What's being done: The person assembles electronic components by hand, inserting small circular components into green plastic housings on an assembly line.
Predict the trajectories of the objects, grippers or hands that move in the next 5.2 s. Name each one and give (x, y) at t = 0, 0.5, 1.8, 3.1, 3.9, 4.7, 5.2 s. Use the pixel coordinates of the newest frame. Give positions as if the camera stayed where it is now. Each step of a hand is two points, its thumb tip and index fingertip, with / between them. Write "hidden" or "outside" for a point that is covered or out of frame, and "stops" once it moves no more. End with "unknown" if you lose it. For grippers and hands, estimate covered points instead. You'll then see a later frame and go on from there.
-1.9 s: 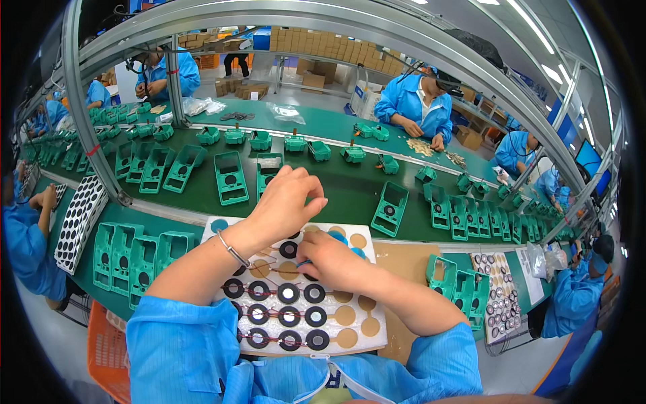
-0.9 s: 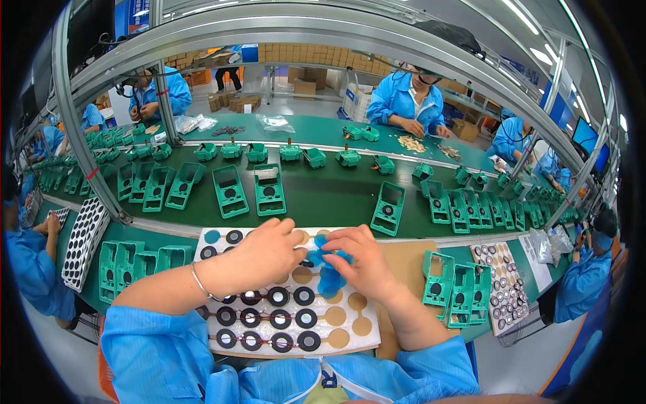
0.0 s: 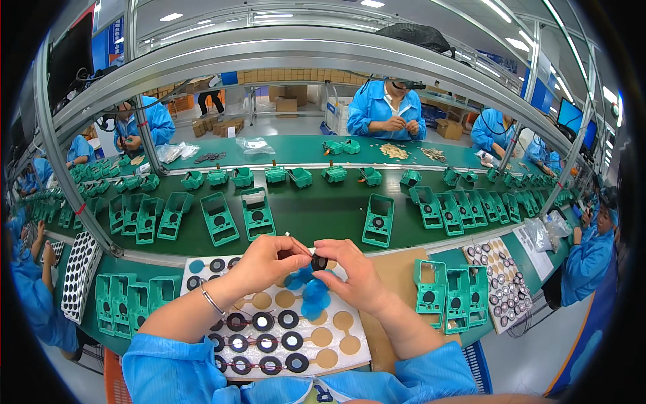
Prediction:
green plastic housing: (257, 213) (257, 213) (257, 213) (269, 213) (322, 243) (314, 241) (312, 243)
small round black speaker with wire: (319, 262) (316, 263) (348, 230) (340, 225) (322, 248) stops
left hand: (306, 259)/(307, 257) (303, 261)/(304, 263) (286, 271)/(287, 272) (266, 225)/(266, 226) (307, 259)/(303, 251) (310, 266)/(304, 253) (311, 265)/(305, 254)
right hand: (319, 275)/(320, 251) (322, 276)/(314, 256) (357, 234)/(352, 215) (346, 237)/(350, 221) (331, 260)/(323, 248) (328, 266)/(320, 251) (331, 264)/(318, 252)

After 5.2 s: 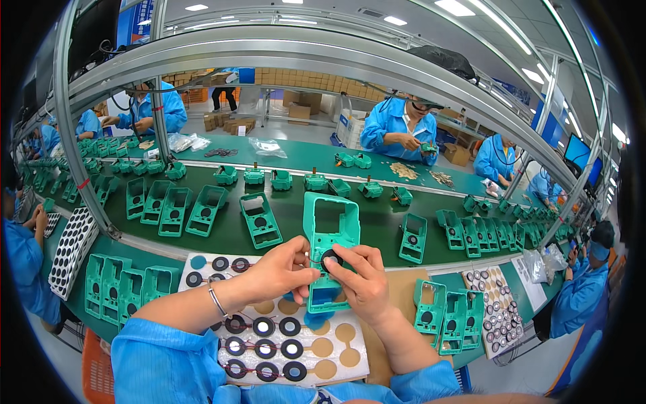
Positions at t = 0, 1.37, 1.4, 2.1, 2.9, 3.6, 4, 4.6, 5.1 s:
green plastic housing: (330, 252) (373, 239) (372, 240) (419, 242) stops
small round black speaker with wire: (331, 261) (373, 242) (372, 243) (402, 243) stops
small round black speaker with wire: hidden (267, 266) (266, 266) (273, 255) (334, 268) (368, 243) (357, 249) (359, 251) (365, 246)
round blue protective film: hidden hidden hidden (274, 256) (330, 269) hidden hidden (296, 293) (293, 298)
left hand: (319, 274)/(313, 263) (266, 259)/(265, 255) (266, 264)/(264, 259) (267, 223)/(265, 225) (322, 265)/(321, 268) (303, 272)/(302, 272) (297, 271)/(292, 268) (300, 284)/(287, 278) (304, 229)/(300, 227)
right hand: (338, 275)/(328, 262) (375, 241)/(385, 238) (377, 242)/(389, 238) (338, 264)/(332, 259) (327, 285)/(334, 256) (367, 251)/(366, 232) (366, 257)/(356, 234) (367, 259)/(355, 236) (372, 254)/(361, 231)

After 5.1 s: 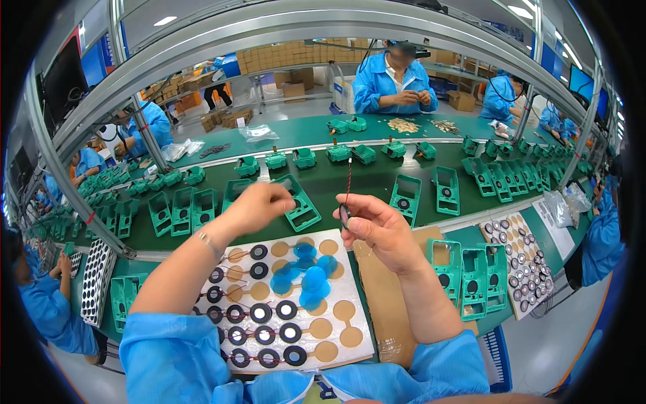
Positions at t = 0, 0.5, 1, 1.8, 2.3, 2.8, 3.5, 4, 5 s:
green plastic housing: (298, 203) (297, 203) (315, 211) (313, 231) (315, 219) (327, 216) (370, 203) (388, 200) (388, 200)
small round black speaker with wire: (344, 216) (351, 200) (330, 219) (314, 241) (315, 234) (327, 231) (360, 218) (381, 209) (381, 209)
left hand: (290, 209)/(287, 207) (288, 203)/(284, 204) (293, 211)/(297, 215) (298, 247)/(295, 234) (303, 248)/(297, 228) (310, 249)/(305, 222) (250, 257)/(248, 253) (242, 252)/(242, 247) (224, 250)/(220, 245)
right hand: (352, 224)/(339, 201) (357, 208)/(353, 194) (334, 236)/(335, 218) (325, 254)/(313, 240) (340, 230)/(352, 201) (328, 225)/(325, 217) (368, 197)/(379, 183) (321, 256)/(319, 239) (258, 256)/(254, 234)

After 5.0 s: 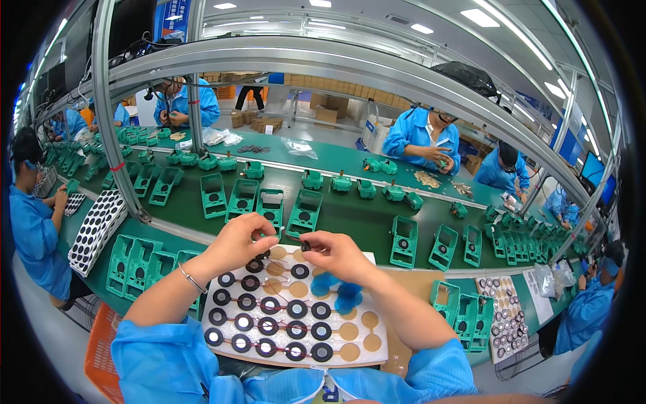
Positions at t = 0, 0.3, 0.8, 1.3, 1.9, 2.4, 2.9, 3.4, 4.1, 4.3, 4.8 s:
green plastic housing: (304, 213) (304, 213) (304, 213) (304, 213) (304, 213) (315, 216) (333, 213) (362, 240) (359, 250) (355, 250) (360, 244)
small round black speaker with wire: (306, 245) (314, 259) (359, 248) (398, 238) (404, 236) (411, 226) (398, 230) (362, 245) (358, 258) (354, 258) (359, 252)
left hand: (276, 244)/(271, 239) (309, 257)/(310, 263) (319, 257)/(317, 265) (319, 257)/(317, 253) (335, 224)/(329, 227) (303, 226)/(296, 222) (320, 211)/(319, 212) (336, 261)/(334, 243) (341, 278)/(343, 257) (338, 277)/(341, 257) (336, 276)/(339, 252)
right hand: (305, 259)/(304, 238) (322, 268)/(315, 247) (350, 264)/(348, 243) (403, 241)/(396, 224) (403, 240)/(396, 225) (406, 234)/(405, 220) (391, 240)/(393, 226) (361, 259)/(363, 244) (361, 272)/(357, 257) (359, 274)/(352, 257) (368, 258)/(375, 234)

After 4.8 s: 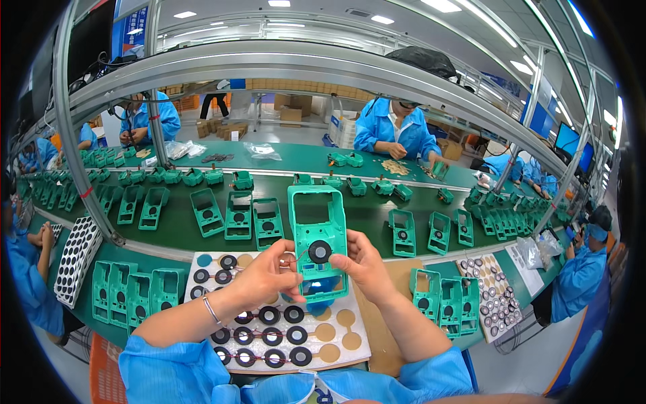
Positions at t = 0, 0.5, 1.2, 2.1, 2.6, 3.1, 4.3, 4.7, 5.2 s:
green plastic housing: (319, 243) (322, 244) (368, 208) (416, 221) stops
small round black speaker with wire: (320, 251) (325, 255) (368, 209) (415, 223) stops
small round black speaker with wire: hidden hidden hidden hidden hidden hidden (304, 282) (290, 287) (275, 293)
left hand: (303, 277)/(304, 253) (306, 286)/(310, 260) (291, 261)/(287, 234) (285, 256)/(286, 238) (257, 277)/(262, 265) (253, 273)/(252, 269) (298, 254)/(295, 240) (274, 282)/(279, 276) (275, 304)/(269, 286)
right hand: (332, 256)/(339, 230) (321, 257)/(318, 245) (363, 208)/(365, 211) (367, 260)/(365, 251) (372, 254)/(369, 248) (341, 295)/(337, 290) (321, 279)/(321, 266) (315, 286)/(314, 279) (289, 297)/(285, 288)

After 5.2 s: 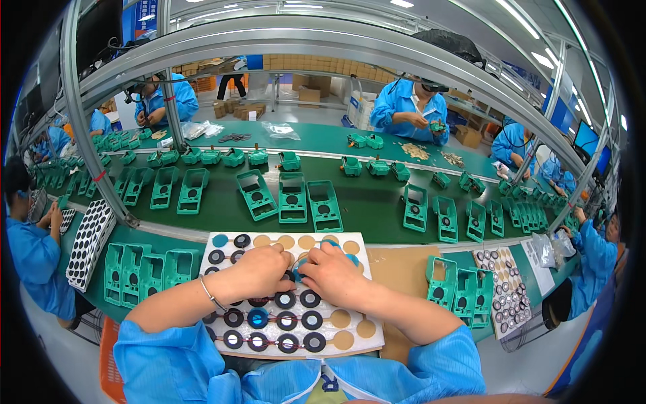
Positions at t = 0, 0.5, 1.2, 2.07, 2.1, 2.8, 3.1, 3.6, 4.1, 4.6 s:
green plastic housing: (324, 205) (324, 205) (324, 205) (324, 205) (324, 205) (348, 207) (368, 199) (412, 231) (377, 246) (371, 242)
small round black speaker with wire: (291, 276) (282, 257) (346, 263) (386, 239) (389, 237) (405, 217) (401, 216) (379, 238) (358, 251) (360, 254)
round blue protective film: hidden (283, 258) (343, 264) (306, 274) (305, 273) (305, 273) (305, 273) (305, 273) hidden hidden
left hand: (290, 287)/(284, 268) (278, 256)/(280, 252) (335, 258)/(335, 258) (317, 259)/(315, 256) (318, 254)/(314, 250) (325, 214)/(317, 216) (341, 199)/(338, 201) (346, 234)/(341, 231) (341, 255)/(344, 246) (345, 257)/(347, 246)
right hand: (305, 280)/(301, 271) (315, 278)/(309, 263) (345, 281)/(343, 249) (388, 254)/(380, 225) (391, 252)/(382, 224) (403, 226)/(406, 207) (401, 226)/(405, 209) (381, 254)/(385, 235) (366, 266)/(358, 252) (366, 271)/(358, 254)

